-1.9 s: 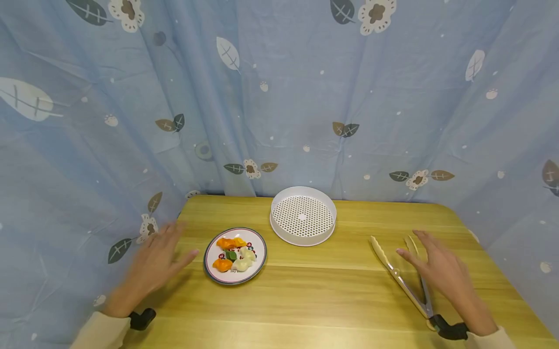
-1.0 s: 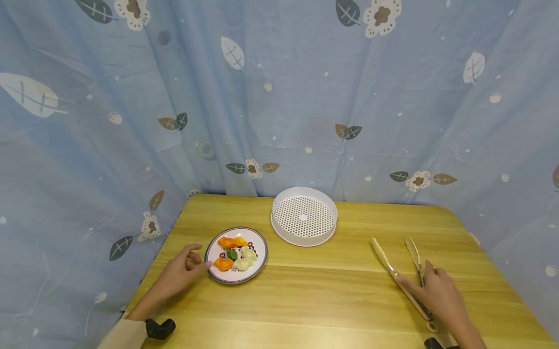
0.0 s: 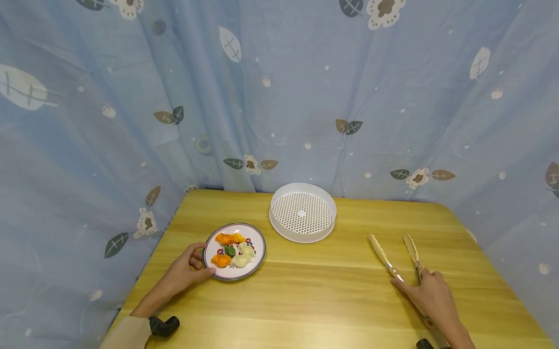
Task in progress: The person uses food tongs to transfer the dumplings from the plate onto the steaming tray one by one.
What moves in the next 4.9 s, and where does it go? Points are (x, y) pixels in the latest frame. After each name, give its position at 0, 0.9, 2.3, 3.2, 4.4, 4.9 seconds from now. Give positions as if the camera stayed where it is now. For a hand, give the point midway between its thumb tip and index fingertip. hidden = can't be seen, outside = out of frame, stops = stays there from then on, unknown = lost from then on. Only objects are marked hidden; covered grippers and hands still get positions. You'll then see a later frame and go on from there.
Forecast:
metal food tongs with cream tips: (405, 269) (395, 250) (347, 246) (301, 255) (277, 256) (276, 256)
right hand: (405, 280) (393, 262) (347, 254) (306, 262) (281, 264) (283, 267)

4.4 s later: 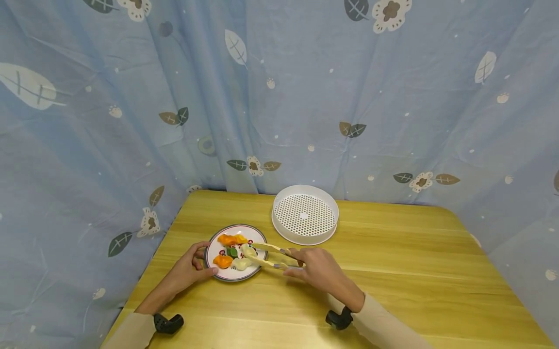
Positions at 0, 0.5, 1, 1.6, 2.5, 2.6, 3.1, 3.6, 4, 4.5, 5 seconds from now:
metal food tongs with cream tips: (279, 258) (278, 258) (282, 254) (292, 244) (317, 219) (320, 218) (326, 210) (326, 208) (327, 209) (322, 212) (312, 224)
white dumpling: (249, 251) (249, 251) (252, 245) (261, 229) (292, 202) (295, 200) (308, 198) stops
right hand: (283, 266) (284, 269) (288, 266) (297, 256) (321, 225) (323, 223) (328, 215) (330, 221) (329, 219) (324, 217) (315, 235)

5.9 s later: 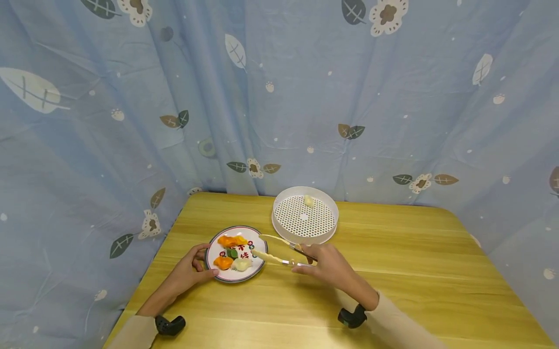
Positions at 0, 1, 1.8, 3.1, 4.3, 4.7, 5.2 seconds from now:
metal food tongs with cream tips: (289, 254) (272, 268) (274, 269) (295, 244) (319, 212) stops
white dumpling: (243, 264) (243, 264) (241, 265) (261, 230) (299, 201) stops
right hand: (295, 267) (276, 273) (277, 273) (299, 247) (321, 219) stops

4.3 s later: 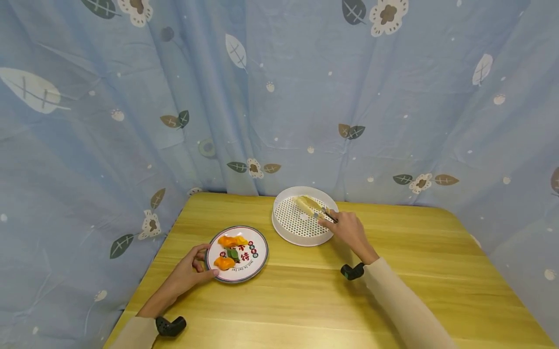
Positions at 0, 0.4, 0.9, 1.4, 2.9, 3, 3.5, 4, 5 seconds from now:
metal food tongs with cream tips: (320, 212) (320, 211) (318, 211) (316, 210) (270, 254) (266, 259) (260, 268) (257, 270) (260, 266)
right hand: (321, 219) (320, 216) (319, 219) (317, 214) (275, 265) (270, 267) (263, 273) (259, 273) (263, 268)

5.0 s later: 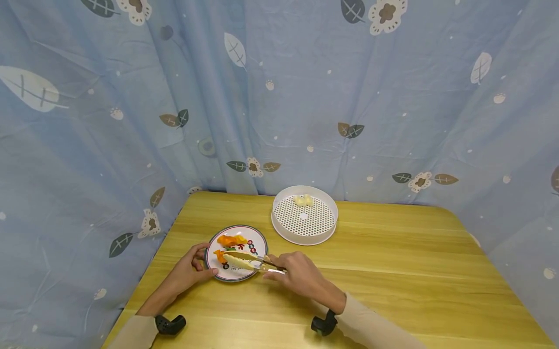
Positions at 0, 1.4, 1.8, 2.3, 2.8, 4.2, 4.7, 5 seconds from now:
metal food tongs with cream tips: (259, 265) (306, 223) (311, 215) (311, 213) (312, 214) (285, 232) (273, 244) (269, 247)
orange dumpling: (221, 256) (276, 206) (286, 201) (289, 201) stops
right hand: (263, 266) (308, 227) (313, 220) (311, 216) (311, 218) (287, 241) (279, 257) (272, 255)

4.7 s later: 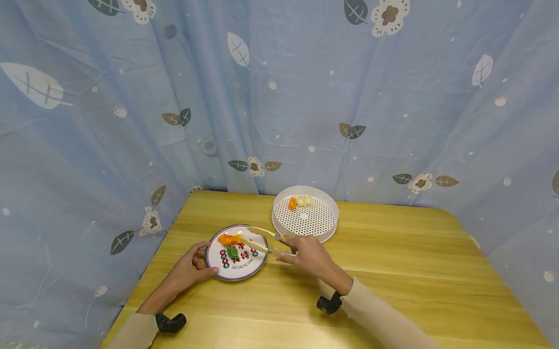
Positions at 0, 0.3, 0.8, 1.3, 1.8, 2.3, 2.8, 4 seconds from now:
metal food tongs with cream tips: (273, 243) (270, 246) (269, 247) (271, 246) (279, 243) (272, 245) (274, 242) (312, 226)
yellow dumpling: (240, 238) (240, 238) (243, 237) (245, 237) (249, 234) (246, 237) (249, 233) (289, 210)
right hand: (280, 257) (273, 254) (270, 251) (273, 252) (283, 256) (275, 253) (277, 252) (313, 230)

